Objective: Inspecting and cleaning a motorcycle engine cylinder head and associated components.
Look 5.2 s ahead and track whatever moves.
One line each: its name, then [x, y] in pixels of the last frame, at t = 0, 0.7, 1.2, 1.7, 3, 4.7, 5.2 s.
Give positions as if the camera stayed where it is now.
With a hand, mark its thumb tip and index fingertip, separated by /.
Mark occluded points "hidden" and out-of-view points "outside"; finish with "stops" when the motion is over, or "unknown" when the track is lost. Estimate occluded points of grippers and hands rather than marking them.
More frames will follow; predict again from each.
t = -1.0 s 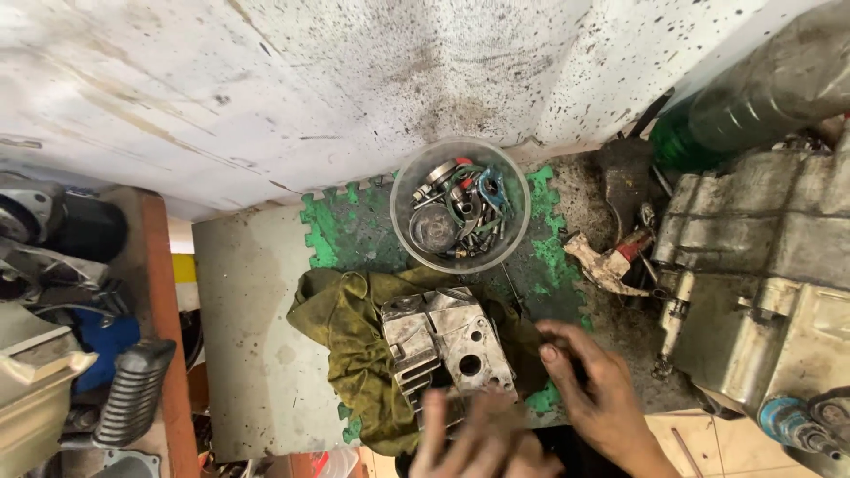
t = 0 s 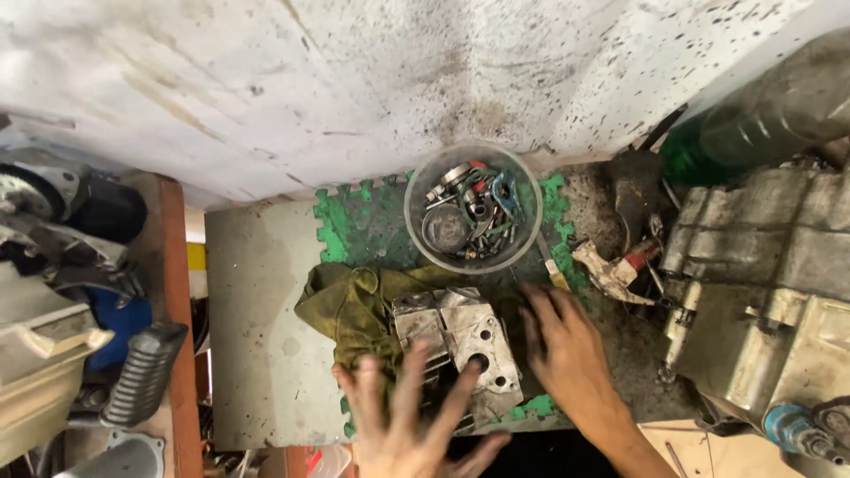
plastic bottle of green liquid with nozzle cap: [764, 113] [764, 113] [764, 113] [764, 113] [764, 113] hidden [661, 420]
thin black-handled screwdriver: [521, 295] [521, 310] [522, 321] [523, 302] [538, 314] hidden [526, 316]
left hand: [501, 434]/[470, 368] [503, 416]/[483, 389] [498, 415]/[489, 391] [499, 424]/[484, 396] [390, 353]/[386, 351] outside/[607, 380] [605, 463]/[569, 378]
right hand: [523, 317]/[527, 285] [526, 316]/[532, 303] [532, 330]/[540, 317] [528, 317]/[535, 294] [558, 353]/[562, 336] unknown

